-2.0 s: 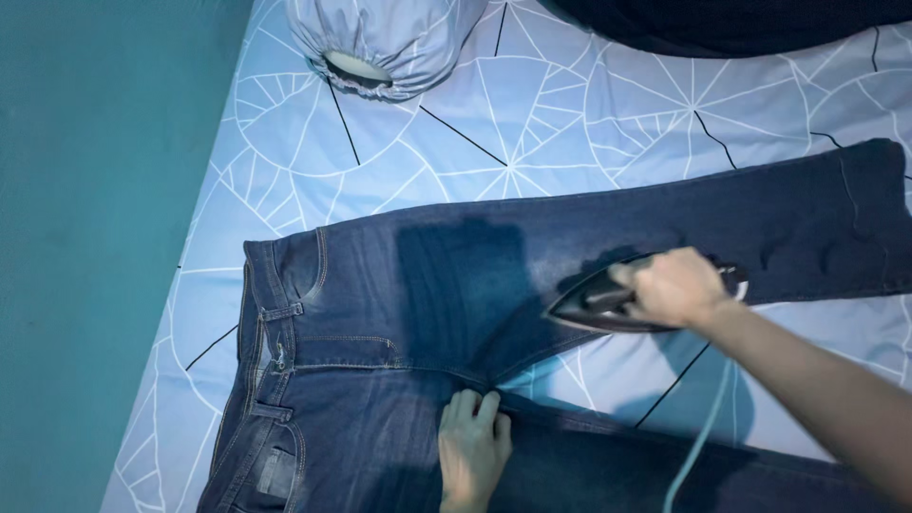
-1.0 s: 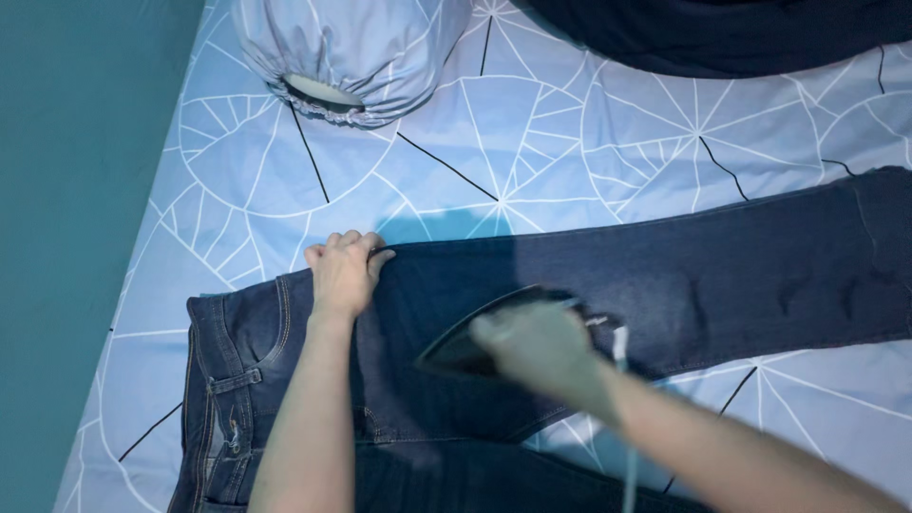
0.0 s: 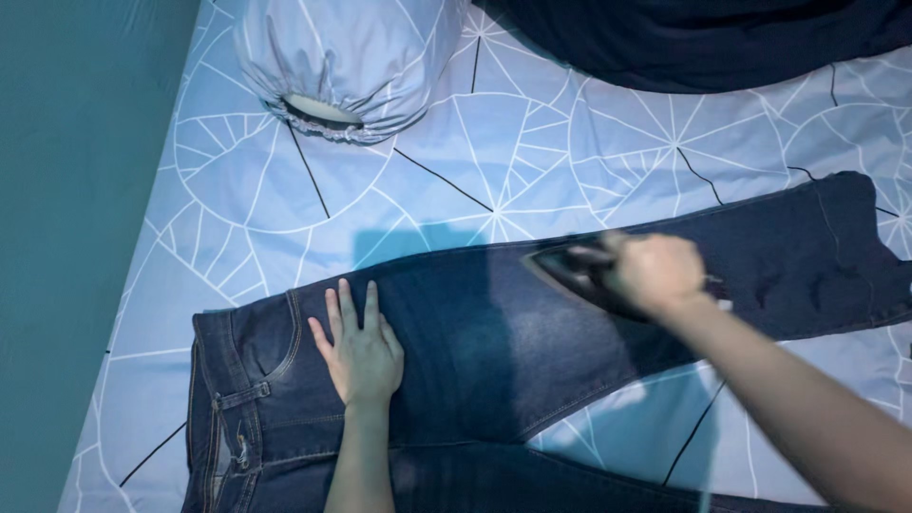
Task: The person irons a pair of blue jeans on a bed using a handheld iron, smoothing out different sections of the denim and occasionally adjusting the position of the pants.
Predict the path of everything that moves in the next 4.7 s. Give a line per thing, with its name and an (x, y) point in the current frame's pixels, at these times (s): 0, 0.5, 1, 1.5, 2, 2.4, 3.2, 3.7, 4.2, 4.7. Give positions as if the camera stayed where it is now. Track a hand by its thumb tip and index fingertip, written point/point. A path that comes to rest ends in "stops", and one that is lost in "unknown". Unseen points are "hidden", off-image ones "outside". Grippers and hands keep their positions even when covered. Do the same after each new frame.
black clothes iron: (606, 276) (756, 253) (595, 329) (627, 339) (706, 301) (637, 331) (723, 280) (730, 241) (784, 235) (834, 198)
left hand: (381, 322)/(370, 287) (378, 318)/(367, 282) (435, 332)/(409, 300) (450, 326)/(427, 292) (448, 323)/(425, 292) (451, 324)/(427, 290) (595, 276)/(577, 243) (593, 277)/(575, 242) (590, 273)/(572, 239) (720, 252)/(692, 214)
right hand: (598, 269)/(614, 253) (754, 239)/(772, 218) (608, 323)/(596, 314) (645, 348)/(622, 338) (704, 316)/(699, 289) (632, 338)/(627, 334) (710, 264)/(705, 212) (731, 209)/(746, 166) (783, 202)/(802, 156) (835, 163)/(854, 119)

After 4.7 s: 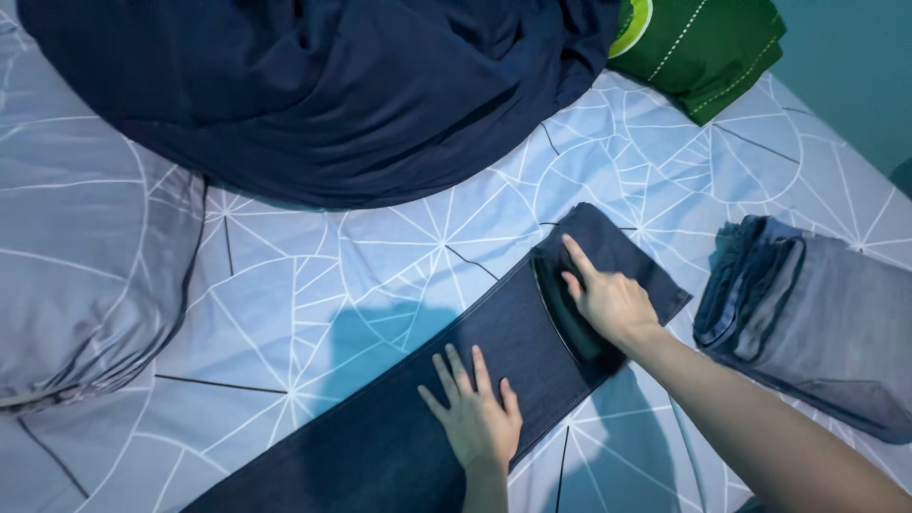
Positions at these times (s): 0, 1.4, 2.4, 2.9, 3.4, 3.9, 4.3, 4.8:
black clothes iron: (577, 309) (606, 269) (658, 308) (673, 331) (630, 316) (577, 293) (603, 279) (639, 311)
left hand: (508, 382)/(476, 348) (503, 395)/(473, 358) (500, 395)/(470, 360) (500, 399)/(471, 364) (503, 401)/(474, 359) (504, 395)/(475, 359) (507, 393)/(477, 356) (500, 397)/(472, 361)
right hand: (567, 279)/(569, 235) (595, 230)/(604, 191) (665, 269)/(685, 233) (683, 294)/(709, 259) (630, 289)/(641, 247) (557, 277)/(547, 239) (598, 240)/(600, 201) (637, 276)/(642, 238)

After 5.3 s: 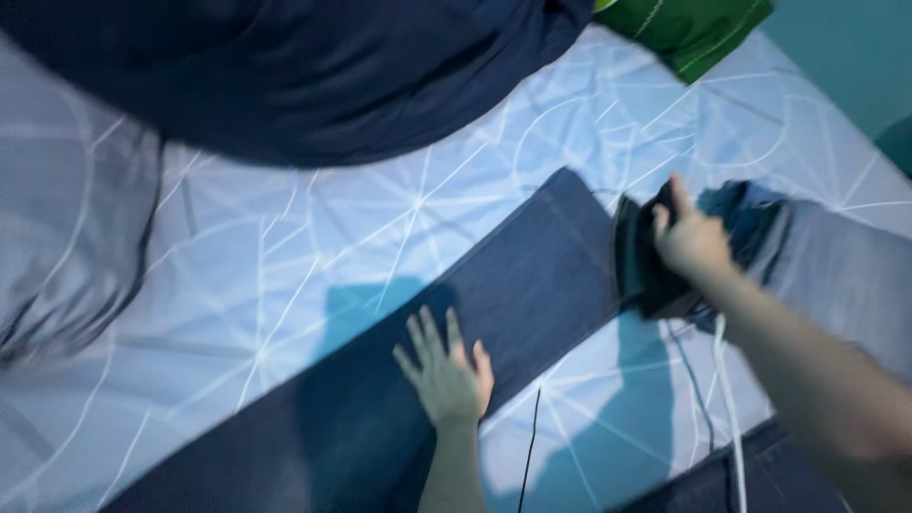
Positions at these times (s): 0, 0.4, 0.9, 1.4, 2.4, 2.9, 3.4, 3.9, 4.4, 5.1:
black clothes iron: (653, 256) (461, 377) (450, 401) (400, 457) (496, 367) (446, 437) (613, 294) outside outside outside
dark blue jeans: (349, 449) (349, 449) (349, 449) (349, 449) (349, 449) (349, 449) (349, 449) (349, 449) (349, 449) outside
left hand: (476, 349)/(446, 314) (323, 476)/(285, 445) outside outside outside outside outside outside outside outside
right hand: (655, 211)/(675, 172) (474, 381)/(447, 366) (471, 418)/(438, 394) (412, 472)/(384, 452) (511, 382)/(501, 359) (469, 440)/(445, 438) (641, 292)/(619, 268) outside outside outside

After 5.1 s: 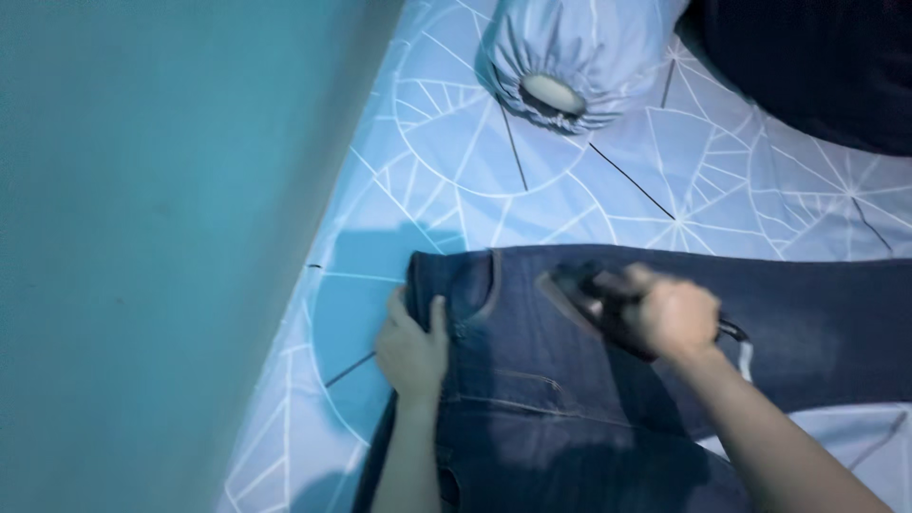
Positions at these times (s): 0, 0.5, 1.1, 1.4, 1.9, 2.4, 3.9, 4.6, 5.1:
black clothes iron: (613, 308) (591, 281) (601, 279) (642, 309) (749, 317) outside outside outside outside
dark blue jeans: (627, 406) (634, 398) (638, 403) (616, 409) (583, 391) (584, 398) stops
left hand: (438, 298)/(398, 288) (444, 272)/(411, 286) (434, 283)/(401, 297) (427, 283)/(398, 297) (452, 275)/(392, 263) (772, 320)/(749, 283) (758, 320)/(737, 285) (768, 317)/(746, 281) (757, 321)/(736, 282)
right hand: (617, 301)/(628, 281) (599, 271)/(606, 257) (621, 267)/(620, 258) (650, 303)/(656, 294) (769, 332)/(746, 313) outside outside outside outside

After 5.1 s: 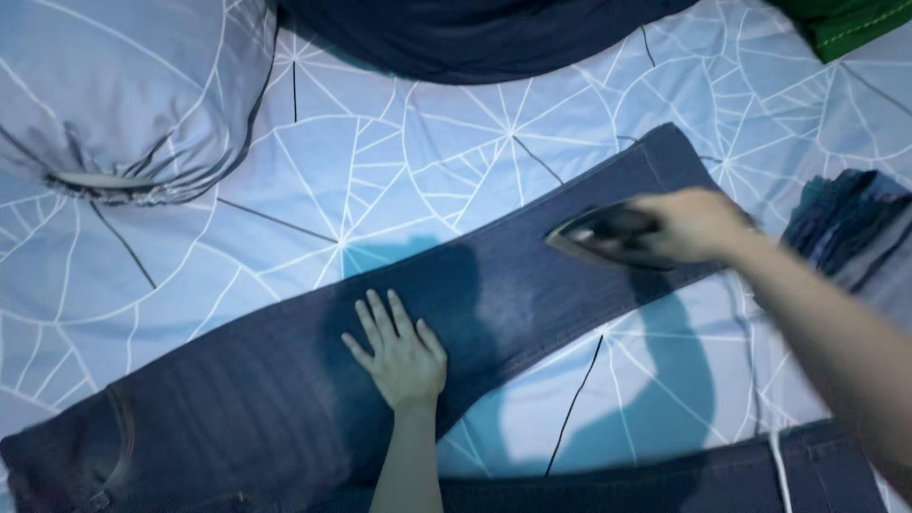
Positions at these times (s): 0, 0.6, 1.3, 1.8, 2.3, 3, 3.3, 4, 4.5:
black clothes iron: (627, 237) (556, 280) (414, 393) (161, 495) outside outside outside outside (154, 446)
dark blue jeans: (356, 435) (356, 435) (356, 435) (352, 476) outside outside outside outside outside
left hand: (420, 322)/(388, 292) (265, 439)/(224, 409) outside outside outside outside outside outside outside/(7, 498)
right hand: (644, 247)/(630, 213) (545, 297)/(528, 272) (409, 395)/(414, 362) (154, 494)/(147, 463) (130, 505)/(120, 474) outside outside outside (107, 427)/(119, 366)

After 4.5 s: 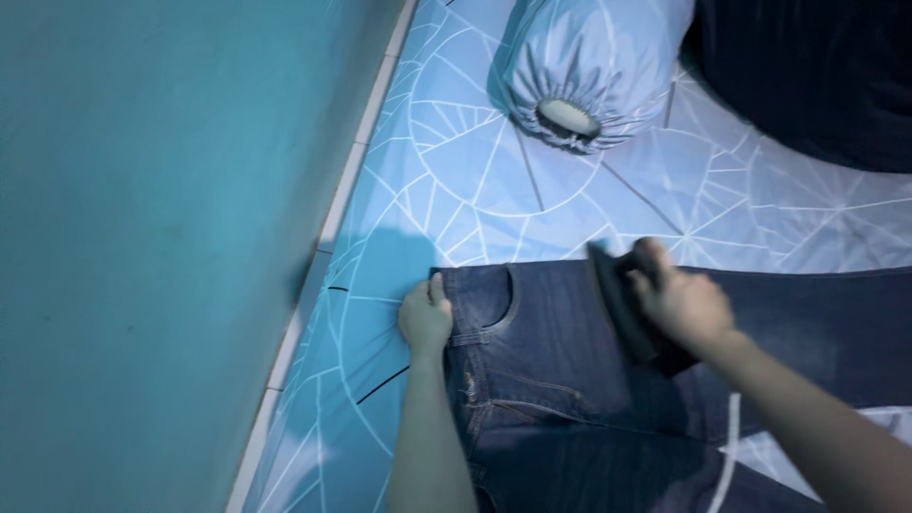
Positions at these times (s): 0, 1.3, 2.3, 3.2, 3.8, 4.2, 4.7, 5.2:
black clothes iron: (638, 308) (898, 434) (903, 346) (779, 292) outside outside outside outside
dark blue jeans: (648, 413) (635, 425) (749, 352) stops
left hand: (437, 274)/(438, 291) (434, 277)/(406, 270) (710, 350)/(694, 316) (713, 343)/(685, 307) outside outside outside outside
right hand: (623, 277)/(631, 241) (892, 451)/(883, 422) (903, 343)/(886, 325) (767, 282)/(752, 275) outside outside outside outside

